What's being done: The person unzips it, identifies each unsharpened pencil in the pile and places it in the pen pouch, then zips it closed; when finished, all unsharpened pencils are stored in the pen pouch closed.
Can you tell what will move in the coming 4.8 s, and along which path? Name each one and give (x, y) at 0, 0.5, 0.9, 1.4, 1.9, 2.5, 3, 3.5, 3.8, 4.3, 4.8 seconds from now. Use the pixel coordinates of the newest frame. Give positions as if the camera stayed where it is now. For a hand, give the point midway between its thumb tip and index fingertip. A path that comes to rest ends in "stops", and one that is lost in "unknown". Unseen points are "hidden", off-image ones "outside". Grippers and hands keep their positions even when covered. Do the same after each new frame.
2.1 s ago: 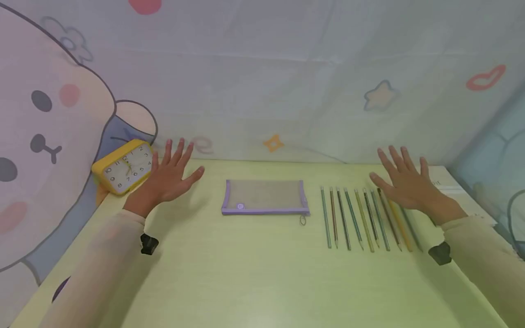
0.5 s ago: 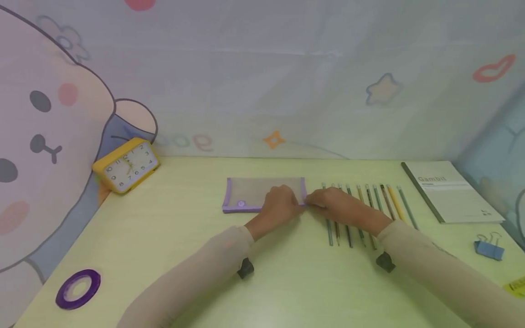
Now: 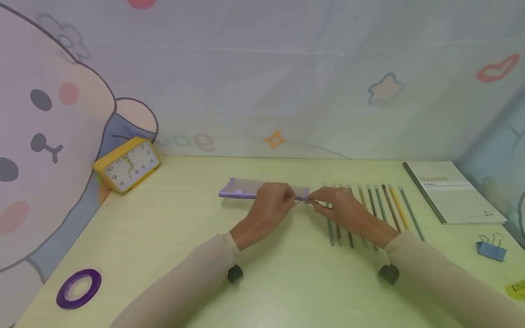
mesh pen pouch with purple zipper: (262, 190) (280, 192) (273, 188) (277, 192) (281, 196) (277, 199) stops
orange-yellow unsharpened pencil: (399, 210) (399, 210) (399, 210) (399, 210) (399, 210) (399, 210) (399, 210) (406, 222) (387, 182) (288, 215) (269, 207)
left hand: (290, 196) (249, 193) (220, 188) (245, 200) (261, 195) (260, 192) (261, 192) (261, 192) (263, 191) (267, 193) (269, 192)
right hand: (305, 200) (311, 198) (314, 193) (313, 196) (313, 198) (369, 179) (390, 199) (389, 198) (371, 166) (288, 197) (274, 192)

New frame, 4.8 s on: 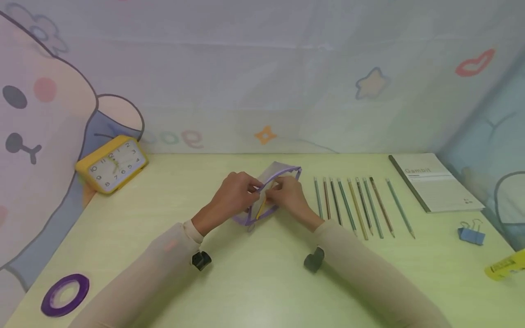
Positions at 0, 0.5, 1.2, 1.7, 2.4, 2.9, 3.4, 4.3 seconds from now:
teal unsharpened pencil: (373, 208) (373, 208) (373, 208) (372, 208) (370, 185) (300, 207) (270, 192) hidden
right hand: (265, 189) (283, 186) (363, 202) (362, 204) (357, 177) (292, 195) (267, 185) (314, 185)

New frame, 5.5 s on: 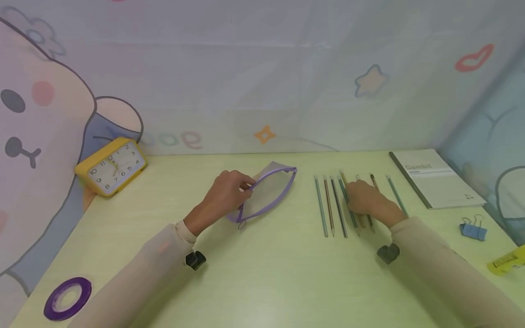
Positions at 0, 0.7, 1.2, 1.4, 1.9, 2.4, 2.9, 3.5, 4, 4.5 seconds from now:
pale yellow unsharpened pencil: (352, 200) (329, 181) (270, 200) (262, 198) hidden hidden hidden hidden hidden hidden
dark striped unsharpened pencil: (339, 208) (339, 208) (339, 208) (339, 208) (339, 208) (339, 208) (339, 208) (339, 203) (320, 195) (272, 198)
right hand: (344, 199) (317, 172) (267, 188) (259, 189) (261, 185) (314, 179) (329, 199) (329, 194) (302, 183) (267, 190)

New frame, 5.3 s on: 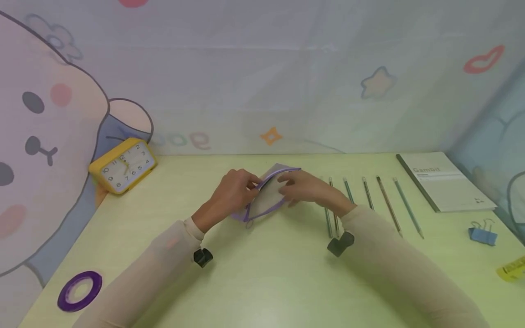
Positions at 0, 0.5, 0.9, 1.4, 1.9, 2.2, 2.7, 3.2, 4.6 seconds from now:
light teal unsharpened pencil: (327, 220) (327, 220) (318, 208) (318, 201) (312, 183) (290, 200) (269, 192) (263, 189) hidden
left hand: (258, 185) (258, 185) (258, 187) (259, 188) (259, 186) (259, 185) (260, 184) (260, 184) (248, 205)
right hand: (278, 183) (316, 193) (311, 198) (312, 201) (300, 183) (283, 195) (264, 187) (265, 194) (260, 204)

